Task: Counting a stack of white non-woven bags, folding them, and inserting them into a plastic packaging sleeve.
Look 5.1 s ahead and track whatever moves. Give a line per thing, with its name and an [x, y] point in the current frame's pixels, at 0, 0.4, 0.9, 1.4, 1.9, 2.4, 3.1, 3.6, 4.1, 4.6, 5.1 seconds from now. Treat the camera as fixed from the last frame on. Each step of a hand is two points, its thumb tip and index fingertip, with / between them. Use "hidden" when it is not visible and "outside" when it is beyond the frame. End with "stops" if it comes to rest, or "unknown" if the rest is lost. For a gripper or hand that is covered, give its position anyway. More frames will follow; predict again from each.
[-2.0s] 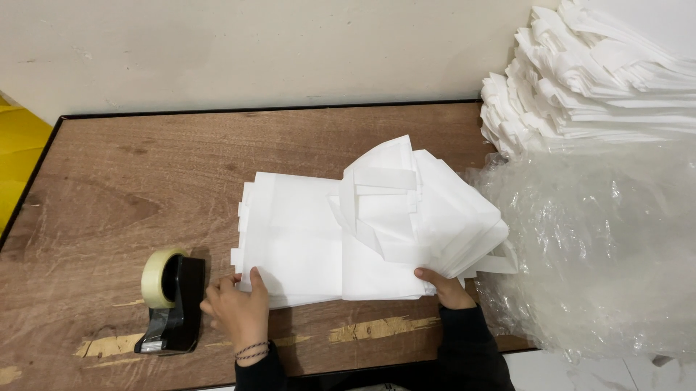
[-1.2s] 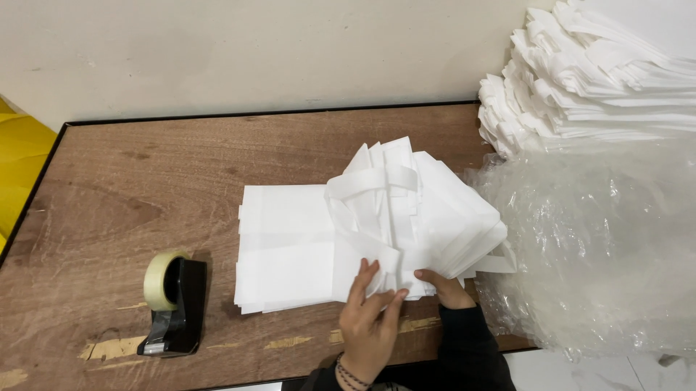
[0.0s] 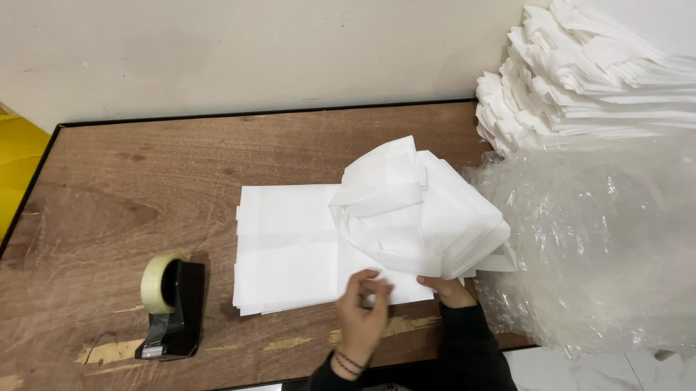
left hand: [387, 285]/[380, 273] [279, 275]/[230, 279] [274, 280]/[238, 284] [260, 282]/[262, 295] [389, 297]/[394, 297] [438, 301]/[415, 268] [382, 287]/[380, 274] [257, 281]/[231, 279] [257, 281]/[233, 285] [284, 279]/[278, 281] [352, 289]/[335, 262]
right hand: [417, 277]/[418, 253] [416, 275]/[416, 262] [417, 275]/[419, 253] [417, 275]/[419, 250] [417, 277]/[420, 250] [440, 283]/[409, 256] [419, 276]/[413, 267] [417, 275]/[410, 270] [417, 275]/[411, 273] [417, 275]/[411, 270] [419, 277]/[411, 267]

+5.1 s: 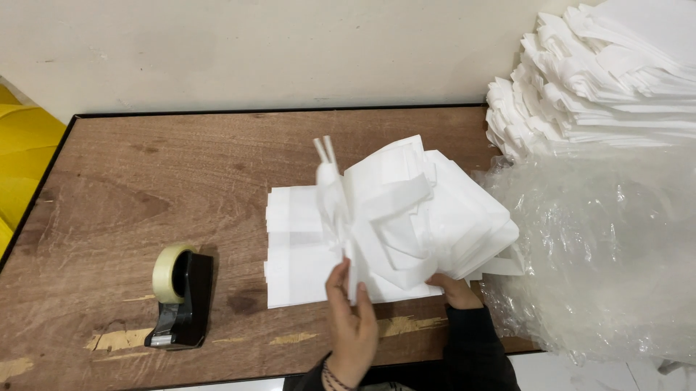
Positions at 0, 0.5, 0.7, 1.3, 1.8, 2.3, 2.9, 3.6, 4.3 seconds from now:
stack of white non-woven bags: [389, 228] [391, 228] [392, 226] [394, 225] [394, 223] [412, 220] [396, 217] [342, 246] [346, 233]
left hand: [363, 287]/[347, 260] [427, 297]/[422, 266] [425, 302]/[414, 275] [289, 275]/[261, 265] [293, 279]/[275, 268] [398, 290]/[373, 296] [413, 299]/[361, 271] [317, 290]/[261, 320] [311, 249]/[281, 252]
right hand: [426, 278]/[418, 269] [433, 280]/[420, 257] [420, 279]/[420, 254] [420, 270]/[418, 249] [431, 264]/[427, 249] [428, 267]/[422, 250] [396, 271]/[406, 235] [357, 220]/[357, 200] [373, 195]/[396, 182]

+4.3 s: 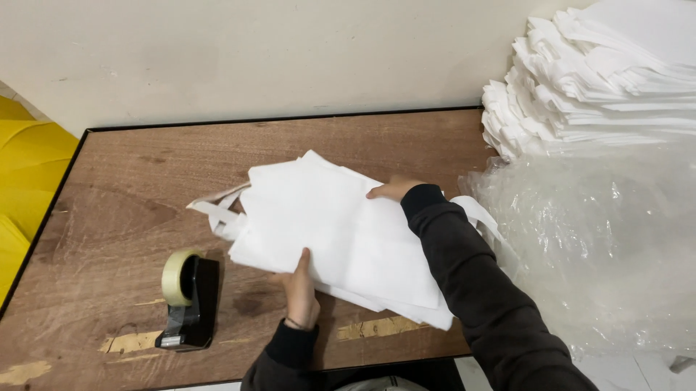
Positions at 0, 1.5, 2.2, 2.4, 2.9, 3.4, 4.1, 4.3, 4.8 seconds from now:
stack of white non-woven bags: [343, 234] [359, 235] [362, 207] stops
left hand: [308, 250]/[280, 253] [331, 206]/[310, 196] [327, 192]/[317, 192] [328, 194]/[313, 193] [335, 299]/[356, 284] [334, 249]/[347, 240] [327, 246]/[338, 240] [326, 235]/[339, 241] [344, 228]/[342, 221]
right hand: [367, 196]/[390, 184] [402, 218]/[399, 227] [412, 194]/[422, 190] [414, 196]/[425, 192] [432, 296]/[410, 281] [425, 261]/[411, 250] [416, 235]/[405, 225] [428, 227]/[406, 238] [428, 241]/[408, 216]

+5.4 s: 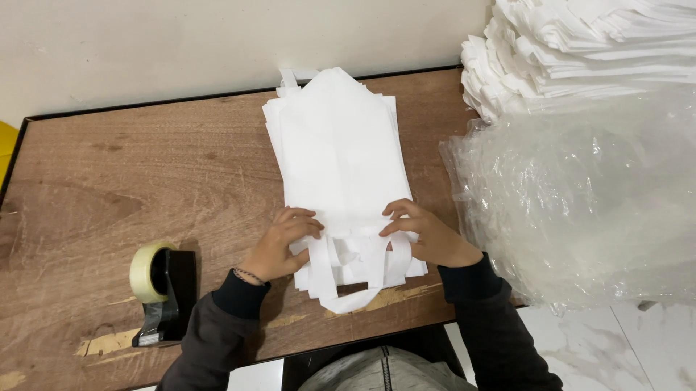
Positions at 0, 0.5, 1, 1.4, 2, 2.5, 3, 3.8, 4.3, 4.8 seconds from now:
left hand: [315, 247]/[319, 239] [316, 233]/[306, 209] [313, 237]/[314, 226] [319, 245]/[324, 242] [323, 264]/[326, 255] [313, 242]/[326, 227] [313, 239]/[318, 230] [324, 273]/[325, 265] [311, 266]/[319, 261] [311, 265]/[319, 259]
right hand: [388, 247]/[381, 241] [382, 210]/[395, 207] [390, 211]/[394, 219] [372, 234]/[389, 232] [381, 258]/[379, 250] [392, 231]/[380, 228] [377, 238]/[368, 228] [391, 251]/[383, 249] [388, 274]/[380, 258] [388, 269]/[377, 260]

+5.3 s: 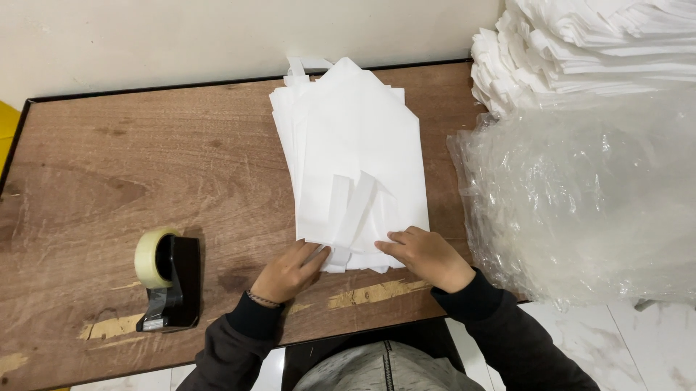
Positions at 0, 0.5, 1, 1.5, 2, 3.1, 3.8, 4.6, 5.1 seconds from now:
left hand: [320, 259]/[330, 250] [326, 250]/[333, 244] [329, 259]/[339, 262] [323, 256]/[332, 254] [326, 270]/[335, 253] [327, 262]/[331, 250] [327, 238]/[324, 239] [321, 248]/[337, 229] [322, 272]/[339, 242]
right hand: [395, 252]/[385, 248] [379, 261]/[373, 243] [391, 255]/[381, 245] [396, 252]/[388, 245] [398, 248]/[391, 245] [400, 207]/[390, 200] [385, 238]/[378, 224] [402, 244]/[379, 232] [399, 214]/[388, 201]

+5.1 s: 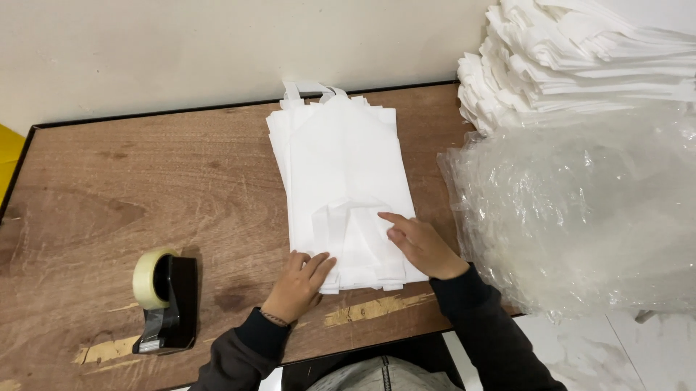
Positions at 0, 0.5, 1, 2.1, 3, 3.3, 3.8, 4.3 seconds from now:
stack of white non-woven bags: [344, 195] [346, 188] [346, 193] [349, 201] [412, 219] stops
clear plastic packaging sleeve: [576, 211] [576, 211] [576, 211] [576, 211] [576, 211] [576, 211] [575, 190] [622, 213]
left hand: [317, 288]/[334, 258] [337, 220]/[291, 199] [324, 234]/[292, 212] [302, 163]/[283, 173] [458, 96]/[451, 96] [499, 120]/[490, 112] [510, 140]/[492, 136] [573, 142]/[561, 140]
right hand: [390, 229]/[380, 217] [384, 206]/[405, 191] [374, 209]/[386, 195] [385, 158]/[399, 163] [554, 127]/[551, 136] [634, 176]/[627, 185] [619, 220]/[624, 231] outside

